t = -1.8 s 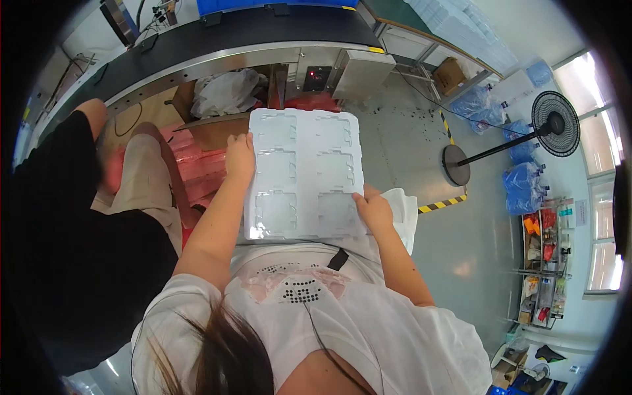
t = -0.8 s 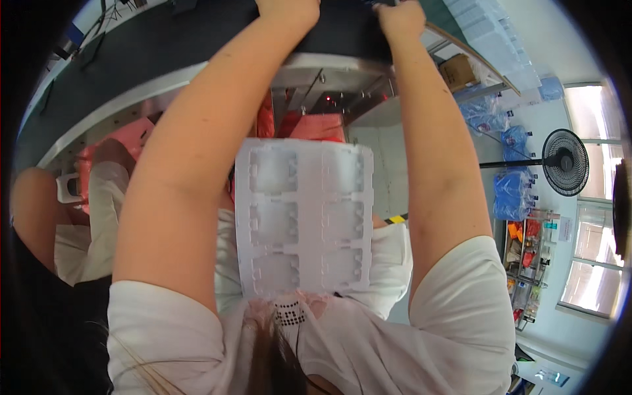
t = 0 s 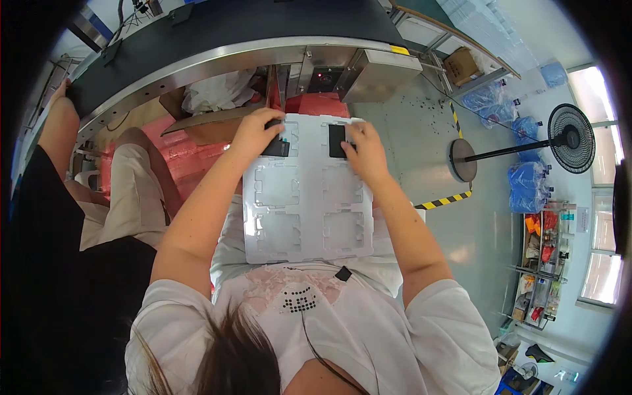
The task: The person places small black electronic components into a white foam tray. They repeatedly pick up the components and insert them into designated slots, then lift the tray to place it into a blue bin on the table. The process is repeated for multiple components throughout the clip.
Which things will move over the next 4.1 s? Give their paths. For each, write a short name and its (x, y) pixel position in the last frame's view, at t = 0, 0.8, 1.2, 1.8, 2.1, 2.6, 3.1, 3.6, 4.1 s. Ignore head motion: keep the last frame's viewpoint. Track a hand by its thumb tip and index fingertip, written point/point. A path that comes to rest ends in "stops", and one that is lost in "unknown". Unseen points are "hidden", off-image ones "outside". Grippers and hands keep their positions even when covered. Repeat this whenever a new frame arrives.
flat black electronic component: hidden outside (384, 11) (339, 184) stops
flat black electronic component: (181, 15) hidden hidden (274, 185) stops
flat black electronic component: hidden (93, 64) hidden hidden hidden hidden hidden (281, 186) (272, 227)
flat black electronic component: hidden (168, 20) (168, 20) (168, 20) (168, 20) (168, 20) (271, 3) (352, 12) (375, 83)
left hand: (281, 126)/(282, 115) outside (278, 3)/outside (276, 169)/(277, 160) (275, 175)/(268, 155) (252, 3)/outside outside (253, 181)/(244, 167) (268, 217)/(273, 209)
right hand: (344, 143)/(344, 129) outside (376, 14)/(384, 9) (342, 203)/(338, 189) (347, 201)/(345, 184) (356, 1)/outside (368, 2)/(379, 1) (344, 16)/(375, 16) (394, 94)/(393, 82)

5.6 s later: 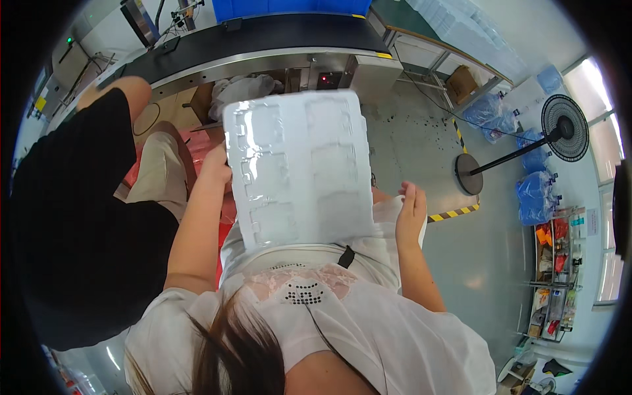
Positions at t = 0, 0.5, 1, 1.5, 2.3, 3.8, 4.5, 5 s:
white six-slot tray: (298, 168) (316, 169) (323, 166) (315, 167) stops
flat black electronic component: hidden (206, 32) hidden hidden (289, 67) (293, 131) (287, 126) (287, 126)
flat black electronic component: (170, 45) (170, 45) (263, 19) (343, 17) (347, 132) (340, 129) stops
flat black electronic component: hidden hidden hidden (195, 33) (195, 33) (346, 13) (344, 164) (346, 167)
left hand: (232, 136)/(244, 137) (286, 140)/(273, 129) (37, 277)/(54, 331) (298, 22)/(275, 22) (286, 50)/(282, 40) (287, 151)/(289, 134) (290, 91)/(293, 80) (318, 27)/(305, 23)
right hand: (407, 187)/(401, 186) (362, 175)/(364, 184) (374, 139)/(378, 132) (343, 19)/(360, 23) (346, 129)/(343, 119) (345, 19)/(357, 14) (352, 141)/(351, 124) (365, 24)/(372, 25)

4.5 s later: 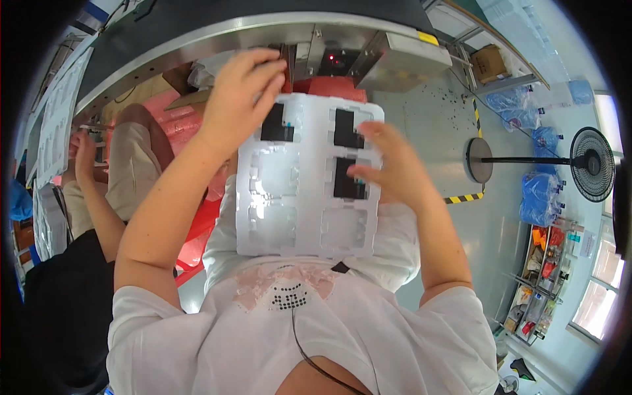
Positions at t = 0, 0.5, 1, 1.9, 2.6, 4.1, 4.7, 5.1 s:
white six-slot tray: (59, 118) (59, 118) (59, 118) (59, 118) (59, 118) (313, 135) (307, 185) (309, 178)
flat black electronic component: hidden hidden (410, 72) (351, 227) (351, 227) (361, 221) hidden hidden
flat black electronic component: hidden outside outside outside (433, 133) (275, 222) hidden hidden
left hand: (277, 82)/(282, 65) outside outside (272, 159)/(260, 163) (282, 168)/(273, 148) (156, 55)/(177, 50) (259, 117)/(242, 109) (255, 117)/(244, 114)
right hand: (363, 155)/(363, 131) outside (420, 95)/(416, 58) outside (459, 122)/(464, 109) (371, 204)/(373, 193) (433, 163)/(423, 161) outside

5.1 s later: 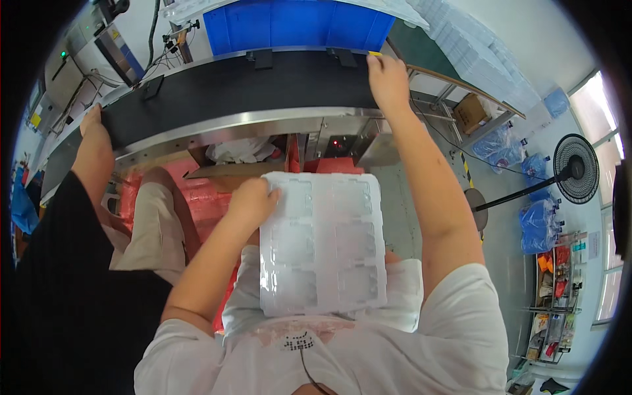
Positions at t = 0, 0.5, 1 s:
flat black electronic component: (262, 59) (275, 112) (289, 168)
flat black electronic component: (346, 58) (390, 66) (354, 197)
left hand: (276, 192)/(265, 189) (300, 59)/(290, 58) (289, 148)/(298, 144)
right hand: (370, 56)/(377, 59) (379, 59)/(383, 55) (352, 191)/(349, 178)

